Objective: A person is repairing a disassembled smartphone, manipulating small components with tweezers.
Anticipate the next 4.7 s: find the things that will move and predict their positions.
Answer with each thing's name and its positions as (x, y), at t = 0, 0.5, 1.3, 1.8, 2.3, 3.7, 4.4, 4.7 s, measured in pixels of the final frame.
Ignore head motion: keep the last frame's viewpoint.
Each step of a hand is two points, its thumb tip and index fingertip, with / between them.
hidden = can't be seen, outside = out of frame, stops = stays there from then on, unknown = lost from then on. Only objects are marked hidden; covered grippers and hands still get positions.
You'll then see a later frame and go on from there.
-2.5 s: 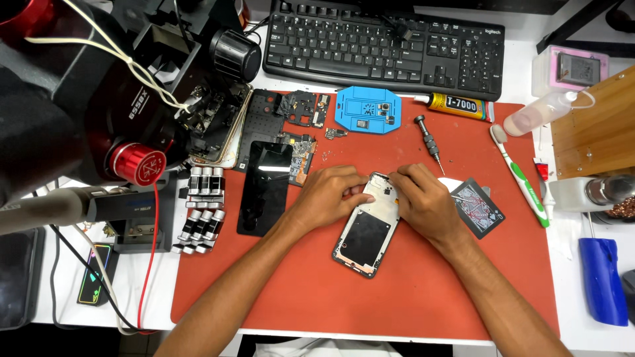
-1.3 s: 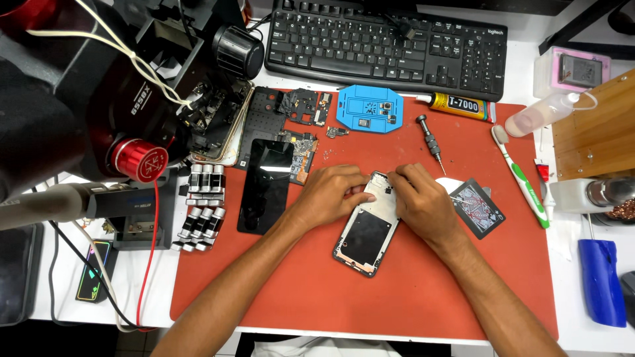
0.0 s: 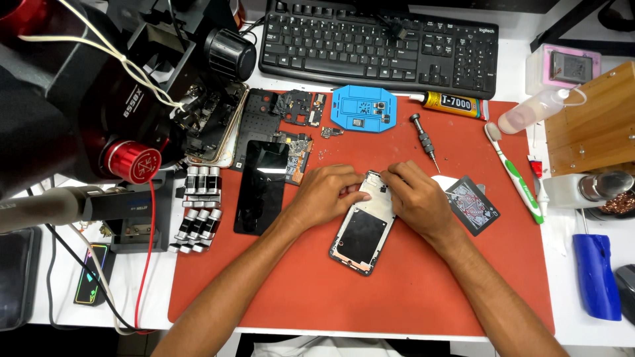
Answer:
smartphone midframe, silver and black: (365, 223) (367, 224) (366, 224) (366, 224) (372, 224) (352, 198) stops
metal tweezers: (417, 184) (419, 184) (419, 184) (418, 184) (424, 181) (440, 179) (433, 175) (436, 172)
left hand: (363, 197)/(367, 181) (362, 198)/(366, 180) (363, 197)/(366, 181) (362, 197)/(366, 181) (397, 242)/(362, 182) (370, 222)/(371, 177) stops
right hand: (392, 176)/(384, 179) (392, 173)/(386, 177) (394, 174)/(386, 179) (391, 176)/(383, 182) (394, 173)/(390, 177) (409, 173)/(406, 178) (401, 168)/(398, 177) (407, 167)/(405, 174)

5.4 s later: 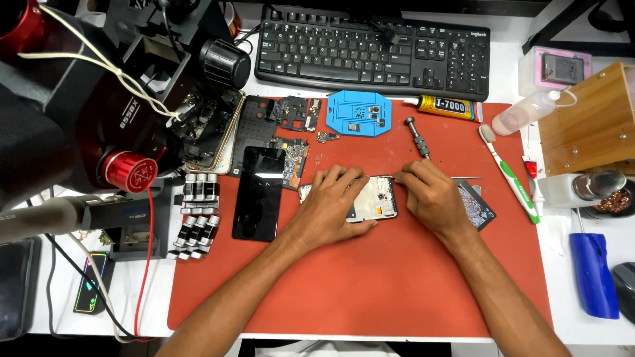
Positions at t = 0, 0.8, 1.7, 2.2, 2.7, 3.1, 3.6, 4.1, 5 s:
smartphone midframe, silver and black: (349, 201) (349, 201) (352, 201) (355, 202) (365, 220) (362, 220) (362, 220) (362, 220) (367, 225)
metal tweezers: (433, 178) (431, 177) (428, 178) (421, 175) (401, 192) (406, 189) (413, 180) stops
left hand: (369, 224)/(368, 180) (371, 224)/(368, 181) (372, 223)/(369, 180) (378, 222)/(365, 180) (366, 192)/(370, 186) (343, 170)/(346, 169) (322, 160)/(324, 160) (314, 163)/(320, 158) (381, 215)/(357, 176)
right hand: (400, 171)/(398, 181) (396, 176)/(396, 181) (398, 171)/(399, 176) (407, 167)/(407, 170) (385, 187)/(380, 189) (397, 182)/(393, 187) (406, 173)/(403, 176) (406, 171)/(403, 175) (399, 177)/(397, 165)

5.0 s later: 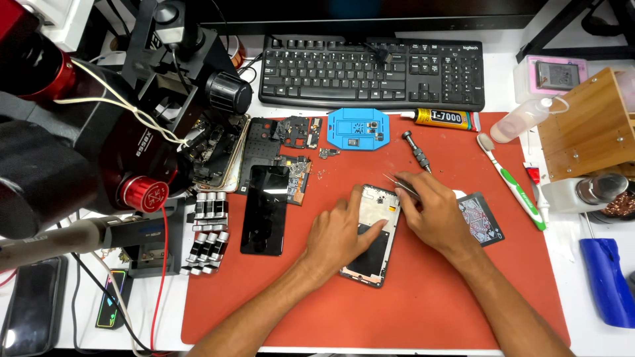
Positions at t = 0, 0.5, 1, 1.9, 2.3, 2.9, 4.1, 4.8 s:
smartphone midframe, silver and black: (370, 236) (369, 241) (388, 249) (389, 258) stops
metal tweezers: (408, 189) (409, 192) (414, 195) (385, 246) (381, 251) (379, 250) (379, 247) (380, 244)
left hand: (382, 225)/(358, 188) (336, 228)/(370, 189) (359, 245)/(374, 198) (359, 240)/(367, 211) (359, 238)/(365, 213) stops
right hand: (398, 188)/(395, 176) (393, 195)/(393, 177) (394, 193)/(396, 177) (375, 243)/(374, 240) (368, 244)/(366, 239) (367, 238)/(368, 238) stops

